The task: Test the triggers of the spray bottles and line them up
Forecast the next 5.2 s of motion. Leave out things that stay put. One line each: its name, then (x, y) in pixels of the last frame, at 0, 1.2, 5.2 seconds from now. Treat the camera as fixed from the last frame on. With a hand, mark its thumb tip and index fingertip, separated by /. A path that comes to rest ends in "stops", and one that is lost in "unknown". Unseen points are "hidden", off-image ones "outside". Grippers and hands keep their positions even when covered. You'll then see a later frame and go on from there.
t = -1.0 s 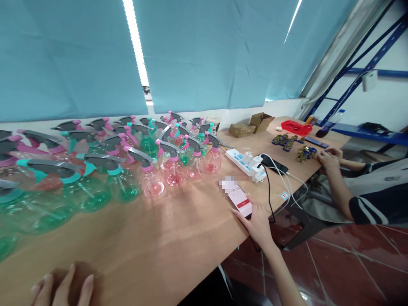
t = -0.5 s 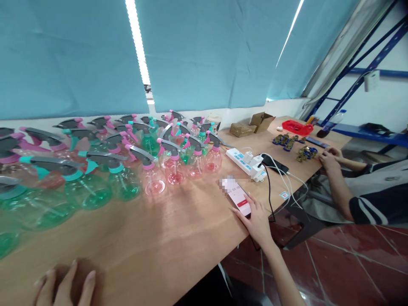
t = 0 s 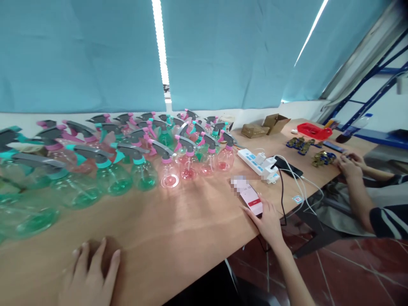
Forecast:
green spray bottle with grey and teal trigger: hidden outside (135, 232)
right hand: (246, 210)/(257, 194) (244, 212)/(255, 194) (138, 256)/(140, 204)

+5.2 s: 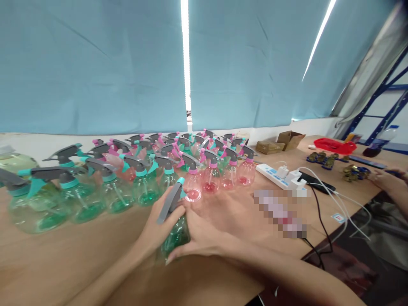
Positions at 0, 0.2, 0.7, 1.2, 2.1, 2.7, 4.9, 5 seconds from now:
green spray bottle with grey and teal trigger: (175, 228) (169, 233) (167, 233) (167, 236) (168, 236) (169, 234) hidden (172, 231)
left hand: (183, 204)/(184, 196) (177, 210)/(178, 207) (175, 216)/(175, 214) (173, 221)/(177, 216) (177, 218)/(179, 217) (175, 218)/(182, 214) unknown
right hand: (169, 266)/(170, 209) (182, 245)/(178, 222) (189, 228)/(182, 221) (188, 228)/(182, 221) (189, 228)/(182, 221) (189, 229)/(182, 221) (188, 234)/(182, 219) (188, 234)/(182, 219)

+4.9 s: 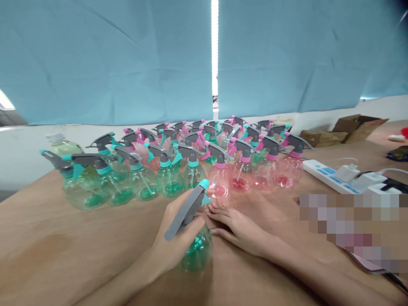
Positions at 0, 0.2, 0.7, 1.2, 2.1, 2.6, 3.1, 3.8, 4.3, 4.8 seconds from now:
green spray bottle with grey and teal trigger: hidden (195, 237) (195, 236) (193, 239) (195, 236) (194, 238) (193, 240) (193, 239) (152, 268) (70, 281)
green spray bottle with grey and teal trigger: (83, 185) (83, 185) (83, 185) (83, 185) (83, 185) (83, 185) (83, 185) (83, 185) (83, 185) (81, 195)
right hand: (212, 234)/(206, 215) (212, 234)/(206, 215) (212, 234)/(207, 215) (212, 234)/(206, 216) (212, 233)/(206, 215) (212, 233)/(205, 215) (212, 234)/(205, 215) (212, 232)/(206, 217) (202, 232)/(200, 227) (61, 225)/(69, 207)

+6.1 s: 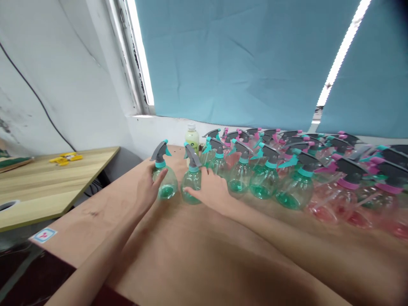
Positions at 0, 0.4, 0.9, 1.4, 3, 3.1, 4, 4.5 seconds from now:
green spray bottle with grey and teal trigger: (164, 177) (176, 169) (178, 163) stops
green spray bottle with grey and teal trigger: (193, 180) (216, 204) (238, 218) (266, 231) (294, 229) (291, 227) (297, 226) (295, 229)
left hand: (165, 169)/(161, 164) (178, 161)/(174, 158) (176, 169)/(167, 158) (314, 220)/(284, 185) (330, 208)/(336, 203) (326, 207)/(335, 196) (346, 209)/(346, 193) (335, 209)/(343, 201)
right hand: (185, 188)/(199, 175) (208, 219)/(220, 190) (235, 242)/(238, 201) (268, 265)/(265, 216) (329, 256)/(303, 220) (327, 254)/(303, 220) (323, 249)/(302, 220) unknown

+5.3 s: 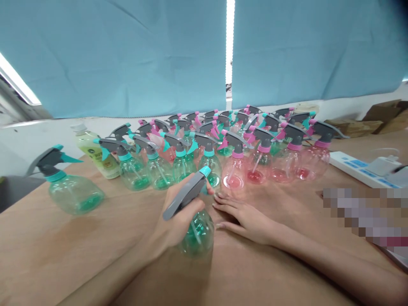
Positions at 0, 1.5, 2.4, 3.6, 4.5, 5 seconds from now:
green spray bottle with grey and teal trigger: (195, 223) (200, 219) (204, 215) (207, 212) (202, 213) (201, 214)
left hand: (203, 201)/(211, 193) (204, 199)/(210, 192) (206, 194)/(213, 177) (205, 196)/(214, 187) (205, 196)/(216, 182) (202, 201)/(211, 192)

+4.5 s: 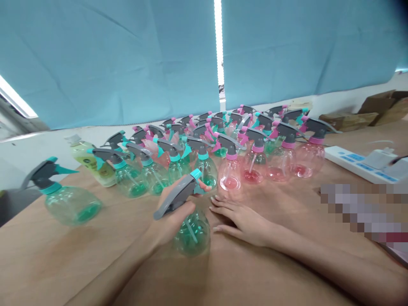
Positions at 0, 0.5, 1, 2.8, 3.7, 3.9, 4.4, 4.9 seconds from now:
green spray bottle with grey and teal trigger: (191, 222) (190, 223) (189, 222) (71, 217) (84, 202) stops
green spray bottle with grey and teal trigger: (129, 176) (129, 176) (129, 176) (114, 184) (121, 184) (120, 186) (108, 211) (152, 270)
left hand: (197, 202)/(208, 187) (194, 208)/(204, 197) (198, 200)/(208, 190) (87, 211)/(80, 203) (92, 198)/(80, 193) (90, 198)/(79, 192) (60, 209)/(58, 195) unknown
right hand: (215, 232)/(210, 208) (216, 232)/(209, 207) (215, 232)/(209, 208) (89, 161)/(96, 147) (102, 165)/(114, 161) (101, 165)/(111, 162) (90, 183)/(93, 180) (124, 216)/(147, 207)

